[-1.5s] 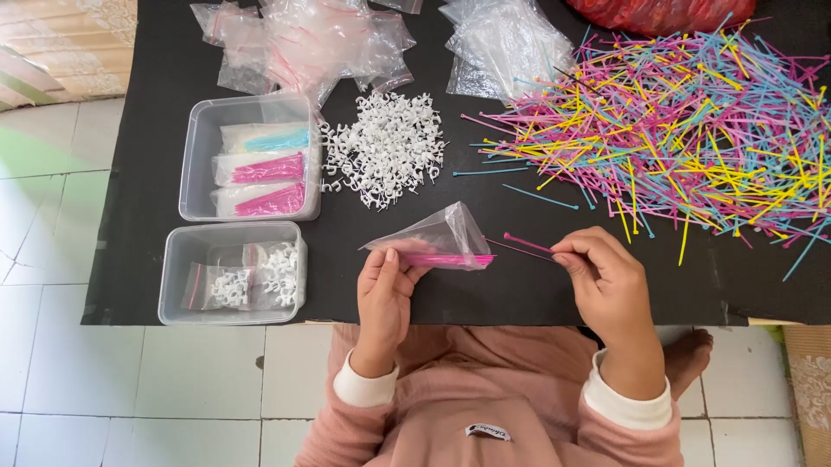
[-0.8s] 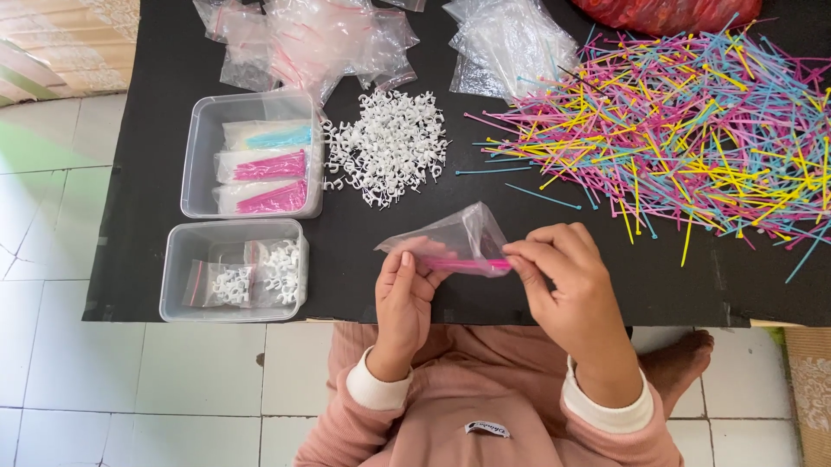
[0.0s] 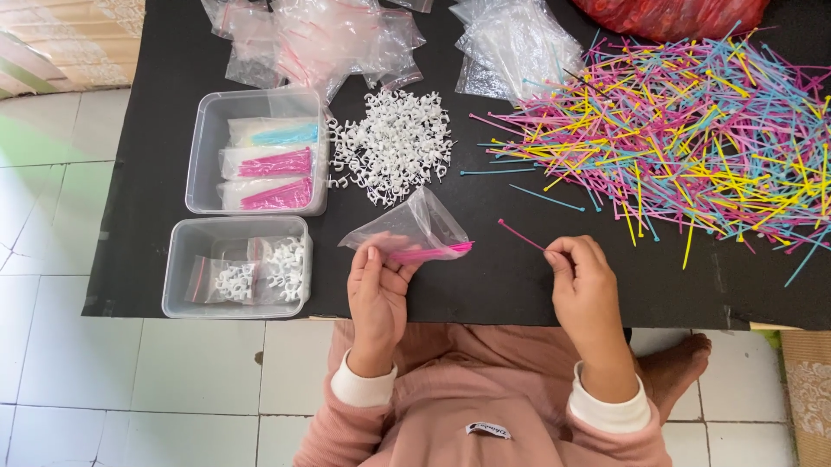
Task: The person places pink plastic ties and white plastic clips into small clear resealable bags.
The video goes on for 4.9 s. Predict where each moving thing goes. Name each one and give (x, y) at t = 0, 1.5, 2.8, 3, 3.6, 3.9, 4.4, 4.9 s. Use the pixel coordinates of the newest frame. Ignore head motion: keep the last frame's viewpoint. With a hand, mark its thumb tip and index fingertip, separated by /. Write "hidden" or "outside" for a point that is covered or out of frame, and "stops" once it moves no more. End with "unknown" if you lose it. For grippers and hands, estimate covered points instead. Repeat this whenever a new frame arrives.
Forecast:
clear bag of pink ties: (410, 233) (475, 263) (487, 262) (496, 271) (459, 234) (467, 244) (466, 245) (475, 248)
left hand: (369, 250)/(384, 237) (465, 278)/(462, 269) (453, 276)/(462, 271) (457, 283)/(469, 278) (442, 273)/(444, 253) (458, 288)/(451, 257) (456, 292)/(449, 261) (462, 300)/(457, 270)
right hand: (550, 251)/(546, 258) (517, 270)/(533, 257) (526, 226)/(524, 237) (513, 231)/(514, 227) (485, 254)/(487, 247) (529, 228)/(530, 241) (522, 257)/(523, 245) (539, 260)/(546, 251)

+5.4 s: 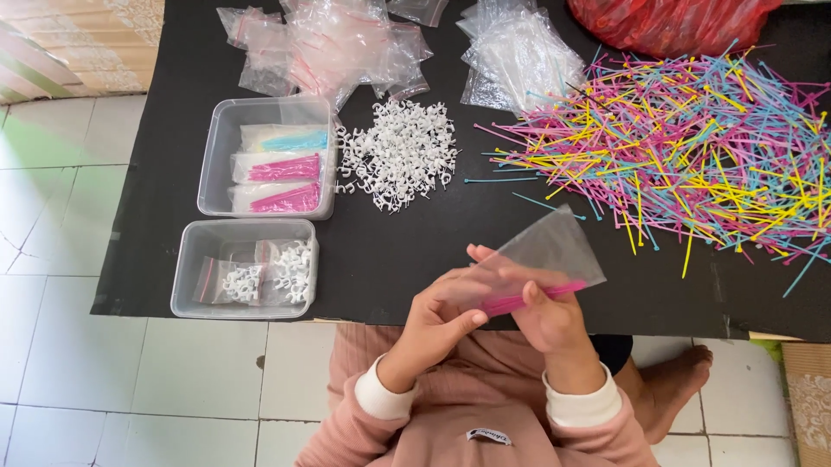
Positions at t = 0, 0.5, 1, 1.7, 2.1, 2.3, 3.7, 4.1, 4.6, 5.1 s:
clear bag of pink ties: (532, 269) (488, 292) (475, 270) (463, 237) (457, 266) (464, 247) (481, 264) (473, 262) (489, 267) (443, 299)
left hand: (491, 315)/(493, 287) (476, 269)/(500, 257) (469, 241)/(481, 211) (492, 230)/(487, 190) (478, 257)/(486, 216) (493, 290)/(478, 251) (485, 302)/(477, 286) (478, 296)/(467, 288) (476, 298)/(470, 288) (427, 272)/(443, 270)
right hand: (529, 283)/(497, 271) (485, 315)/(467, 305) (467, 314)/(457, 284) (461, 280)/(474, 235) (464, 300)/(468, 290) (478, 282)/(485, 289) (472, 309)/(484, 298) (481, 292)/(486, 295) (475, 280)/(471, 270) (441, 313)/(435, 313)

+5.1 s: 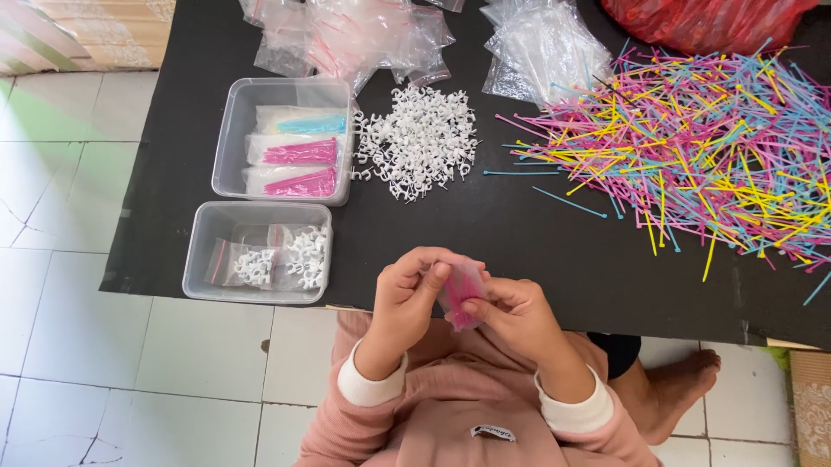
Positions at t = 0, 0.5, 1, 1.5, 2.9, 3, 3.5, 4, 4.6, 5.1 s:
clear bag of pink ties: (462, 291) (366, 279) (223, 109) (276, 119) (301, 134) stops
left hand: (452, 263)/(468, 262) (330, 264)/(344, 251) (163, 96)/(155, 71) (238, 125)/(242, 85) (230, 153)/(224, 116) (233, 176)/(226, 141) (453, 286)/(460, 249) (413, 220)/(410, 185) (440, 216)/(446, 199) (406, 227)/(405, 207)
right hand: (461, 305)/(455, 305) (397, 295)/(390, 294) (283, 121)/(275, 111) (311, 112)/(307, 111) (373, 116)/(371, 111) (414, 137)/(411, 130) (494, 202)/(491, 196) (466, 201)/(462, 172) (448, 210)/(441, 198) (458, 201)/(448, 204)

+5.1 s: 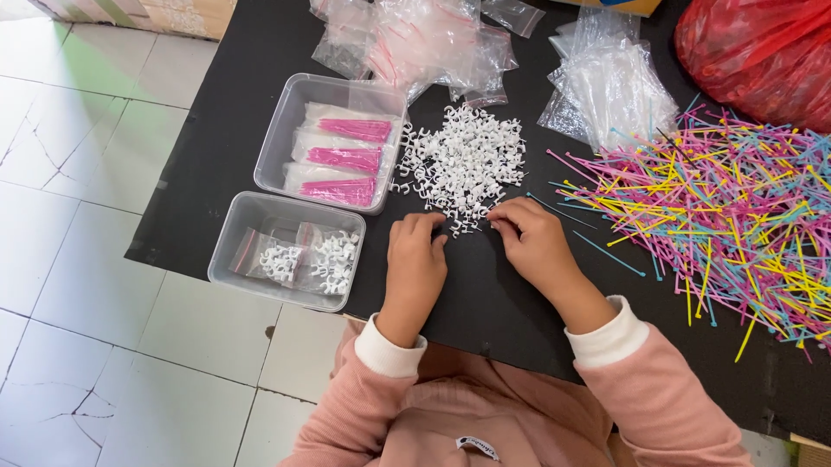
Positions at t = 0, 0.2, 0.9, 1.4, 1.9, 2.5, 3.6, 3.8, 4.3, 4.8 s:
left hand: (441, 240)/(444, 220) (448, 242)/(454, 229) (455, 248)/(454, 217) (454, 248)/(462, 215) (462, 220)/(466, 193) (452, 244)/(453, 236) (460, 220)/(463, 217) (449, 199)/(453, 164) (446, 230)/(447, 199) (453, 231)/(462, 207)
right hand: (496, 221)/(487, 223) (486, 232)/(478, 225) (471, 246)/(464, 232) (466, 245)/(458, 238) (474, 221)/(470, 207) (478, 241)/(473, 234) (472, 217)/(464, 202) (492, 195)/(487, 162) (511, 205)/(501, 185) (485, 223)/(474, 210)

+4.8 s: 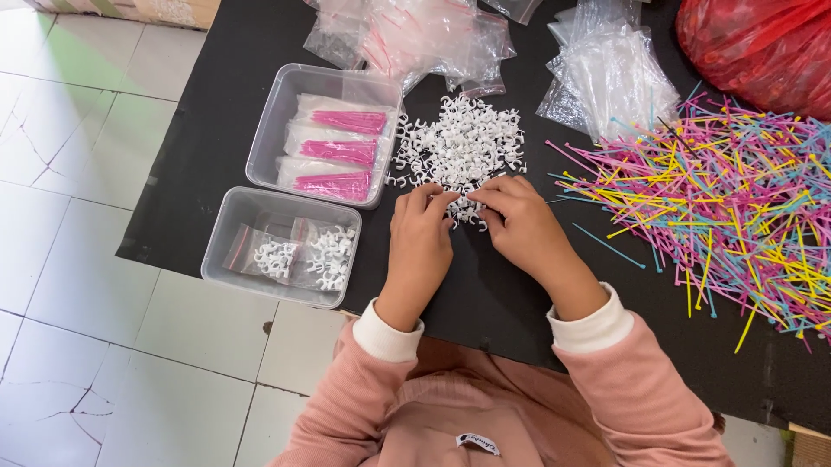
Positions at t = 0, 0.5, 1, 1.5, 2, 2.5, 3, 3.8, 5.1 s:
white plastic clip: hidden hidden (472, 268) (476, 287) (476, 287) (476, 287) hidden hidden hidden
white plastic clip: hidden hidden (479, 222) (480, 221) (481, 248) (490, 325) (490, 291) hidden hidden
left hand: (448, 220)/(457, 195) (447, 211)/(456, 194) (470, 266)/(468, 266) (476, 273)/(476, 268) (477, 266)/(479, 239) (484, 334)/(483, 327) (480, 293)/(485, 288) (467, 258)/(469, 239) (497, 285)/(496, 282)
right hand: (481, 212)/(470, 199) (470, 196)/(470, 197) (480, 259)/(471, 265) (487, 251)/(483, 226) (489, 252)/(482, 244) (499, 335)/(493, 319) (499, 286)/(491, 286) (478, 235)/(474, 227) (503, 289)/(502, 281)

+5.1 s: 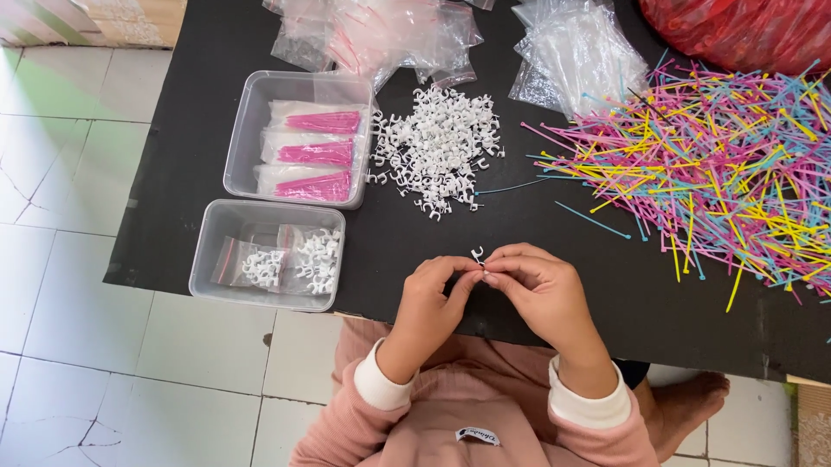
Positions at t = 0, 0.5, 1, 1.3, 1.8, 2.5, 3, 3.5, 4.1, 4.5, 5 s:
white plastic clip: hidden hidden hidden (462, 194) (475, 212) (485, 241) (489, 266) hidden hidden hidden hidden
white plastic clip: hidden hidden hidden hidden hidden hidden hidden (439, 210) (450, 217) (484, 256) hidden
left hand: (480, 273)/(480, 270) (476, 259)/(478, 250) (467, 228)/(459, 207) (464, 225)/(456, 204) (476, 225)/(473, 208) (478, 247)/(478, 243) (479, 272)/(480, 268) (430, 229)/(434, 220) (444, 224)/(447, 212) (479, 264)/(484, 263) (484, 271)/(486, 242)
right hand: (488, 277)/(487, 269) (498, 249)/(490, 244) (467, 201)/(458, 186) (468, 199)/(459, 188) (478, 215)/(476, 206) (489, 246)/(484, 240) (496, 261)/(487, 258) (453, 219)/(444, 215) (461, 213)/(449, 214) (496, 253)/(484, 254) (492, 280)/(486, 239)

